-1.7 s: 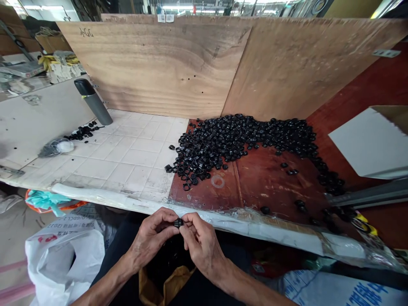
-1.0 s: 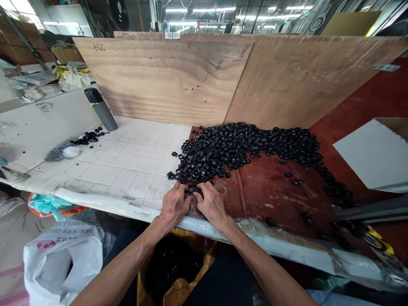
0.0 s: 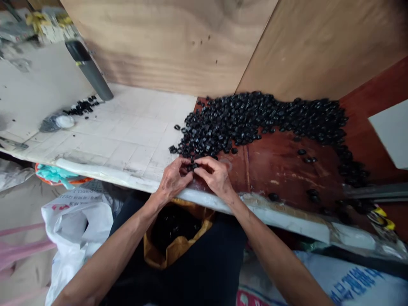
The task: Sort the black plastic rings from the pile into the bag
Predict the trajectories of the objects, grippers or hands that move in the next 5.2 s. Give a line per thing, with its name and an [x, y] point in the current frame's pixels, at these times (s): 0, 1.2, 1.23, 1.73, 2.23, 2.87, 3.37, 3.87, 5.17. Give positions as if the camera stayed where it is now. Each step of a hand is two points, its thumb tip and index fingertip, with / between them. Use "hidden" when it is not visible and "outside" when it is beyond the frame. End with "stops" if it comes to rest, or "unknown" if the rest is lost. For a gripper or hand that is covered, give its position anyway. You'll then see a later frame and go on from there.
yellow bag: [177, 231] [177, 231] [177, 231] [177, 231] [177, 231] [177, 231] [180, 230] [180, 230] [184, 224]
black plastic ring: [191, 167] [193, 168] [193, 167] [192, 165] [190, 163] [172, 223] hidden hidden hidden
left hand: [190, 172]/[189, 162] [193, 171]/[194, 166] [193, 171]/[193, 166] [190, 169]/[190, 163] [189, 169]/[189, 164] [173, 223]/[177, 216] [179, 279]/[177, 283] [189, 269]/[189, 264] [192, 167]/[196, 160]
right hand: [197, 167]/[195, 163] [196, 162]/[197, 172] [196, 163]/[195, 170] [195, 165]/[192, 167] [195, 167]/[194, 166] [169, 237]/[173, 239] unknown

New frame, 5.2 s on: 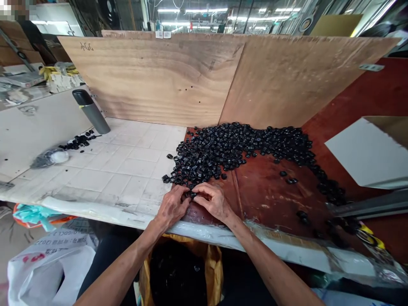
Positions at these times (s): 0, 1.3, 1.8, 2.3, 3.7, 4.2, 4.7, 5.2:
right hand: [197, 197]/[193, 194] [195, 194]/[193, 189] [196, 193]/[202, 206] [195, 195]/[195, 193] unknown

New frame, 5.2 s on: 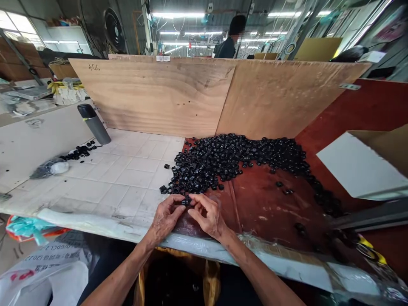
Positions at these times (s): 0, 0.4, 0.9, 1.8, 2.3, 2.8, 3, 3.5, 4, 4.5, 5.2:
black plastic ring: [187, 201] [188, 208] [188, 219] [171, 242] [175, 271] hidden hidden hidden hidden hidden hidden
left hand: [184, 207]/[185, 201] [185, 212]/[189, 206] [187, 222]/[189, 215] [169, 249]/[172, 240] [170, 279]/[179, 271] [193, 208]/[194, 204] [189, 207]/[193, 207] [194, 206]/[190, 200] [196, 209]/[194, 203] [196, 210]/[198, 201] [194, 208]/[195, 203]
right hand: [191, 210]/[191, 209] [191, 209]/[192, 213] [191, 214]/[191, 219] [175, 251]/[174, 249] [183, 261]/[186, 263] [202, 205]/[202, 201] [200, 207]/[196, 202] [198, 206]/[195, 201] [198, 206]/[196, 204] [197, 206]/[197, 205] [198, 206]/[198, 198]

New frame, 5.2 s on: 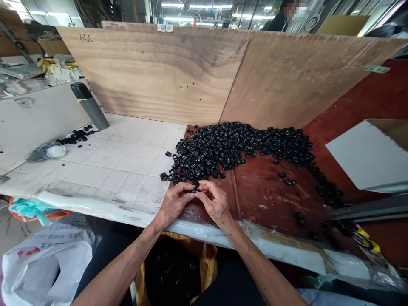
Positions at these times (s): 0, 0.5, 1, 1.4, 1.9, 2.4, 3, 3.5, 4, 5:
black plastic ring: [195, 190] [195, 192] [195, 191] [196, 189] [192, 195] [170, 219] hidden hidden hidden hidden
left hand: [195, 194]/[195, 189] [194, 195]/[197, 190] [196, 194]/[197, 190] [195, 193]/[196, 189] [191, 198]/[194, 195] [169, 225]/[171, 220] [181, 189]/[183, 187] [183, 192]/[182, 185] [184, 192]/[184, 186] [185, 190]/[185, 187]
right hand: [198, 192]/[198, 185] [199, 188]/[198, 196] [200, 189]/[197, 189] [202, 188]/[200, 199] [194, 195]/[194, 198] [173, 225]/[173, 225] [193, 187]/[193, 187] [189, 188]/[186, 186] [189, 190]/[185, 186] [189, 187]/[187, 193]

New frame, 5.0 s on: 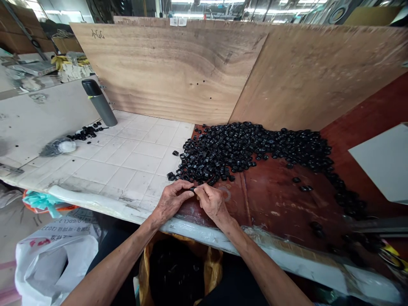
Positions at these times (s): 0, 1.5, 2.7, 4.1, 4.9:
left hand: [193, 192]/[194, 189] [186, 184]/[186, 179] [191, 196]/[189, 189] [190, 194]/[192, 190] [190, 194]/[192, 191]
right hand: [197, 189]/[195, 195] [200, 187]/[199, 184] [195, 191]/[192, 189] [194, 193]/[192, 191] [202, 187]/[203, 183]

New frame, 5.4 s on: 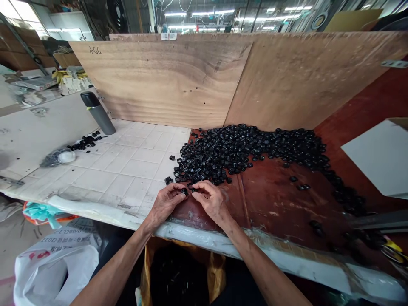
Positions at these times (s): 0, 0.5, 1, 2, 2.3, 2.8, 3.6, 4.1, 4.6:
black plastic ring: [187, 191] [188, 193] [188, 193] [187, 192] [188, 193] [180, 245] hidden hidden hidden
left hand: [187, 194]/[185, 190] [187, 197]/[185, 191] [188, 198]/[187, 192] [187, 196]/[187, 191] [188, 197]/[188, 193] [183, 222]/[183, 223] [191, 194]/[192, 187] [192, 194]/[193, 188] [194, 194]/[195, 191]
right hand: [196, 193]/[193, 189] [194, 195]/[188, 191] [191, 195]/[190, 194] [191, 197]/[194, 202] [192, 196]/[192, 197] [201, 191]/[203, 195] [198, 191]/[194, 187] [198, 192]/[194, 189] [196, 188]/[197, 196]

